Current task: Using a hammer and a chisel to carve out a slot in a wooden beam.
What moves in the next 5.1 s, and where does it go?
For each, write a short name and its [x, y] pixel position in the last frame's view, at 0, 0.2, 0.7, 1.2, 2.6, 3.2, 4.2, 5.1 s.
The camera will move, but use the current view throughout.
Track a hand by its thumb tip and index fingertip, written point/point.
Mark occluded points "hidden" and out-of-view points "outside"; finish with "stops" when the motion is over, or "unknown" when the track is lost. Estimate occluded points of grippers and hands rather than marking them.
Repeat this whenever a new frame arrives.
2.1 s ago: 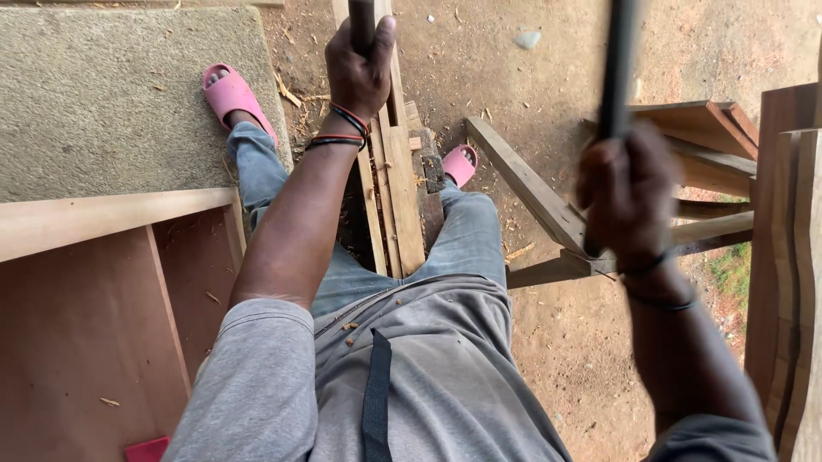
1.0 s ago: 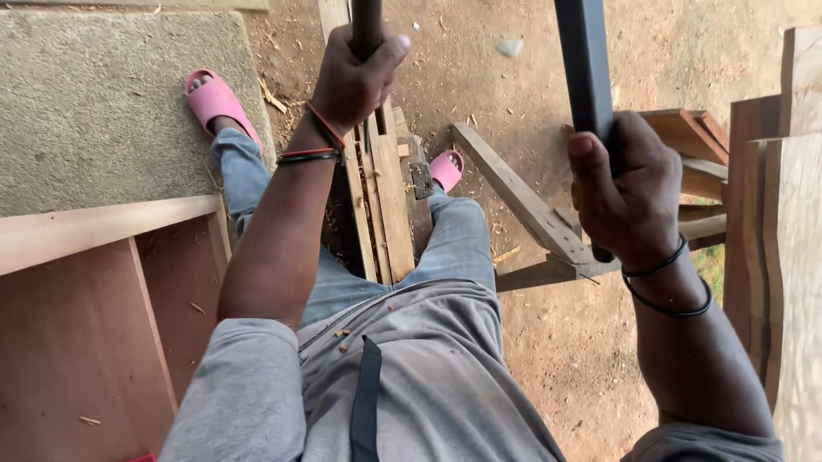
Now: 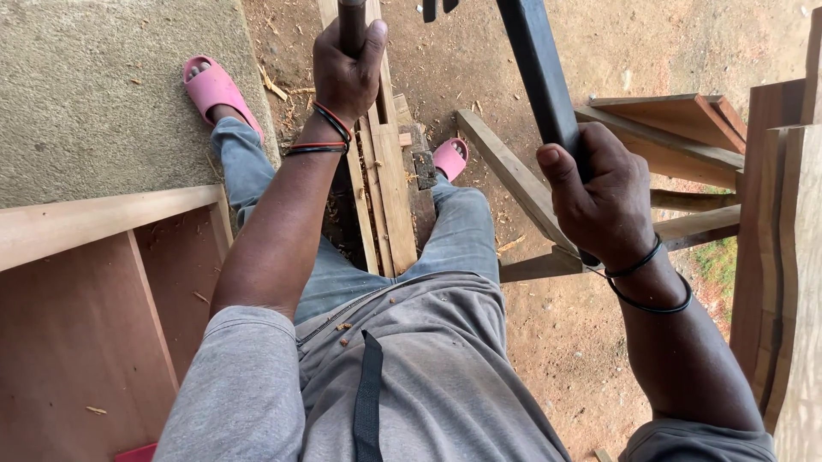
claw hammer with black handle: [537, 62] [532, 63] [543, 51] [498, 52] [467, 285] [440, 283] [429, 311] [419, 274]
chisel with dark metal-capped handle: [352, 45] [352, 48] [361, 54] [356, 56] [339, 249] [226, 307] [234, 284] [224, 254]
left hand: [381, 24]/[374, 40] [380, 24]/[373, 44] [389, 32]/[382, 33] [383, 38]/[376, 42] [360, 254]/[367, 245] [268, 289]/[258, 277] [263, 264]/[247, 258] [248, 236]/[231, 234]
right hand: [543, 148]/[564, 161] [539, 147]/[561, 158] [525, 122]/[549, 133] [495, 137]/[527, 135] [481, 333]/[495, 328] [465, 321]/[485, 319] [467, 347]/[472, 334] [441, 306]/[462, 302]

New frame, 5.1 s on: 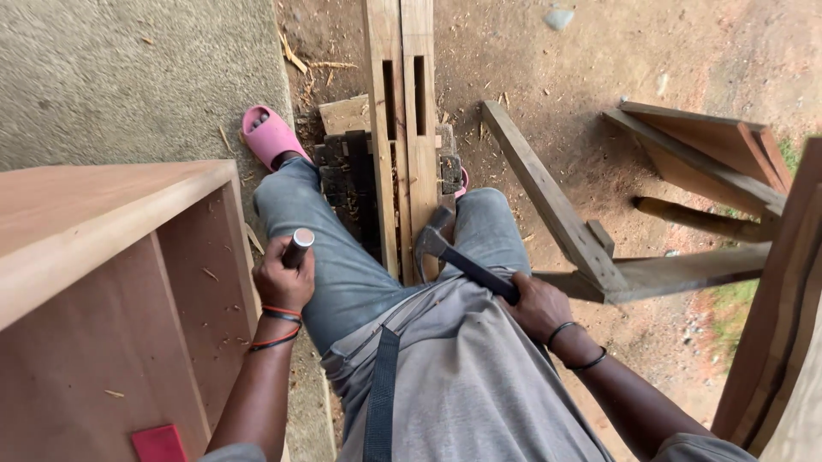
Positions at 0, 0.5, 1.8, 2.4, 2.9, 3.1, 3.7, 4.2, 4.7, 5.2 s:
claw hammer with black handle: [469, 267] [473, 243] [459, 234] [461, 234] [463, 177] [462, 140] [569, 76] [421, 64] [394, 130] [431, 143]
chisel with dark metal-capped handle: [290, 261] [303, 239] [331, 78] [338, 82] [344, 95] [345, 98] [346, 95] [343, 94] [346, 100] [349, 105]
left hand: [308, 243]/[294, 243] [318, 226]/[307, 226] [360, 56]/[353, 76] [366, 52]/[341, 84] [374, 71]/[363, 97] [374, 83]/[363, 98] [375, 75]/[366, 95] [371, 75]/[361, 91] [372, 80]/[364, 82] [374, 88]/[369, 101]
right hand: [494, 297]/[516, 292] [495, 267]/[509, 260] [493, 265]/[508, 259] [493, 264]/[509, 260] [488, 234]/[516, 219] [455, 200]/[492, 183] [509, 142]/[525, 139] [453, 169]/[488, 163] [434, 197]/[471, 188] [461, 214]/[484, 206]

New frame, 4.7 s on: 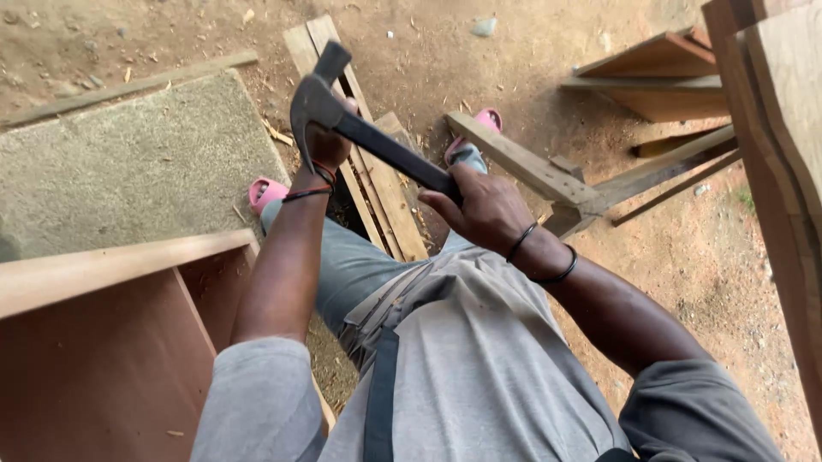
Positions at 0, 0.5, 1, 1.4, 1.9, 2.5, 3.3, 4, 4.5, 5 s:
claw hammer with black handle: [383, 146] [417, 155] [474, 253] [473, 252] [476, 250] [478, 252] [477, 253] [449, 103] [396, 158] [407, 166]
chisel with dark metal-capped handle: [331, 123] [334, 128] [300, 51] [314, 69] [319, 84] [330, 86] [331, 88] [327, 99] [346, 129] hidden
left hand: [353, 103]/[345, 106] [356, 109]/[353, 122] [302, 7]/[309, 39] [280, 25]/[317, 58] [348, 62]/[340, 91] [358, 66]/[349, 95] [359, 69]/[350, 97] [349, 80]/[348, 103] [374, 112]/[360, 111] [365, 127]/[363, 128]
right hand: [427, 204]/[459, 193] [453, 217]/[472, 208] [508, 285]/[527, 284] [503, 281]/[521, 282] [505, 281]/[525, 281] [503, 282]/[525, 284] [503, 284]/[522, 284] [482, 187]/[507, 179] [444, 207]/[473, 187] [444, 216]/[471, 196]

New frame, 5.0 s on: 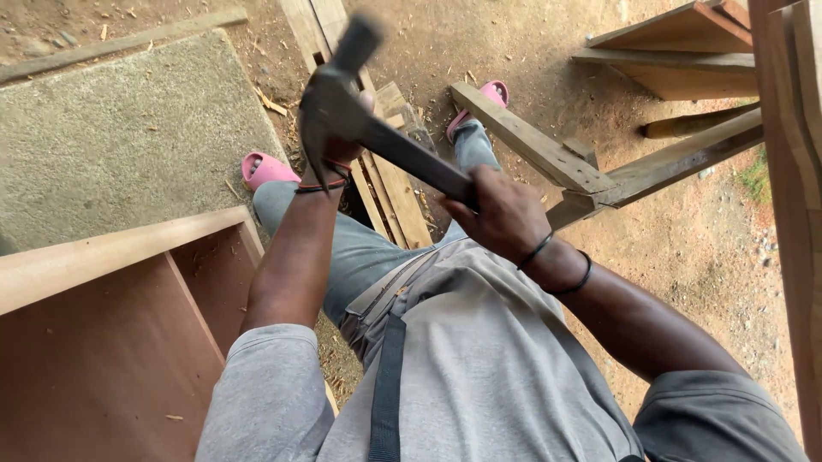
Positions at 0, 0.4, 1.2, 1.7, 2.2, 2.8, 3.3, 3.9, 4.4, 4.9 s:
claw hammer with black handle: [402, 151] [405, 143] [471, 208] [466, 255] [457, 247] [463, 254] [461, 242] [479, 232] [480, 237] [461, 269]
chisel with dark metal-capped handle: hidden hidden [363, 166] [385, 200] [384, 197] [386, 196] [381, 194] [370, 166] [380, 198] [380, 197]
left hand: [359, 105]/[357, 106] [363, 106]/[350, 80] [393, 166]/[377, 169] [412, 220]/[397, 217] [412, 218]/[395, 211] [411, 216]/[394, 211] [408, 213]/[393, 206] [403, 160]/[379, 168] [413, 222]/[392, 219] [406, 220]/[390, 214]
right hand: [440, 206]/[470, 185] [444, 205]/[469, 186] [491, 251]/[506, 241] [484, 245]/[502, 240] [481, 230]/[490, 228] [474, 225]/[494, 226] [477, 232]/[489, 232] [492, 233]/[507, 236] [490, 240]/[502, 235] [468, 246]/[496, 248]

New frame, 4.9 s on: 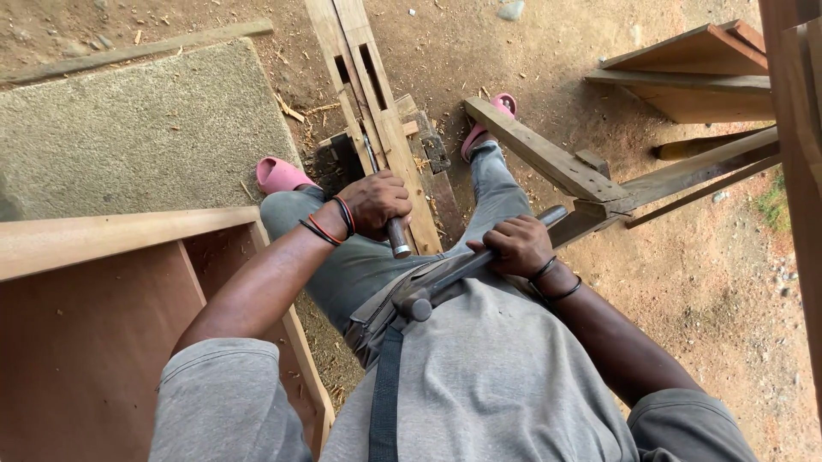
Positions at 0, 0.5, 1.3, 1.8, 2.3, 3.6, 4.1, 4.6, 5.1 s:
claw hammer with black handle: [462, 268] [462, 263] [454, 248] [464, 266] [451, 241] [484, 258] [452, 252] [450, 248] [462, 261]
chisel with dark metal-capped handle: [384, 196] [381, 197] [383, 192] [383, 189] [378, 177] [382, 194] stops
left hand: [409, 219]/[394, 213] [403, 223]/[391, 217] [408, 210]/[394, 207] [405, 208]/[392, 205] [393, 190]/[390, 182] [408, 217]/[393, 212] [404, 216]/[393, 210] [403, 213]/[393, 209] [399, 211]/[392, 208]
right hand: [470, 245]/[499, 248] [468, 240]/[498, 245] [468, 233]/[492, 235] [468, 230]/[481, 230] [467, 221]/[488, 230] [477, 249]/[498, 249] [460, 238]/[486, 240] stops

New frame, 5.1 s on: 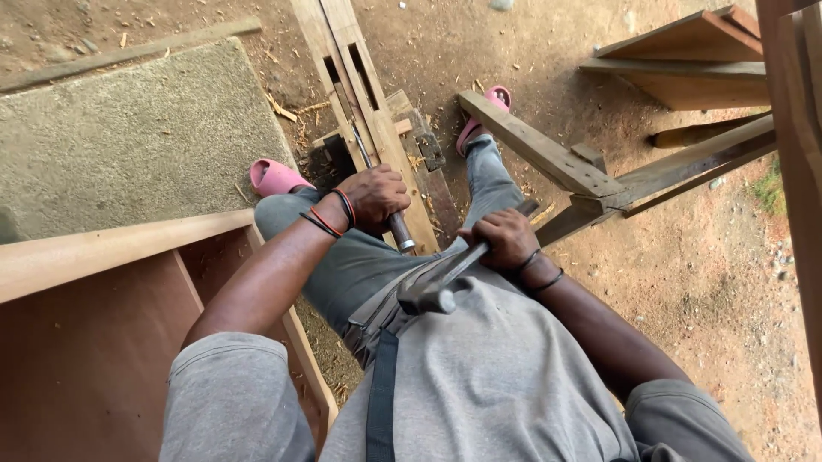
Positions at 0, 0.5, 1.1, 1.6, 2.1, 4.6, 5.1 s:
claw hammer with black handle: [462, 262] [475, 258] [522, 218] [508, 221] [511, 194] hidden hidden
chisel with dark metal-capped handle: [381, 189] [220, 34] [330, 191] [312, 102] [314, 45] [335, 72] [337, 83]
left hand: [398, 212]/[391, 209] outside/[232, 17] [365, 193]/[379, 163] [333, 82]/[344, 96] [312, 4]/[314, 15] [345, 45]/[339, 63] [350, 54]/[340, 70]
right hand: [461, 237]/[485, 240] [484, 254]/[502, 254] [514, 243]/[523, 250] [507, 243]/[519, 247] [514, 232]/[528, 229] unknown

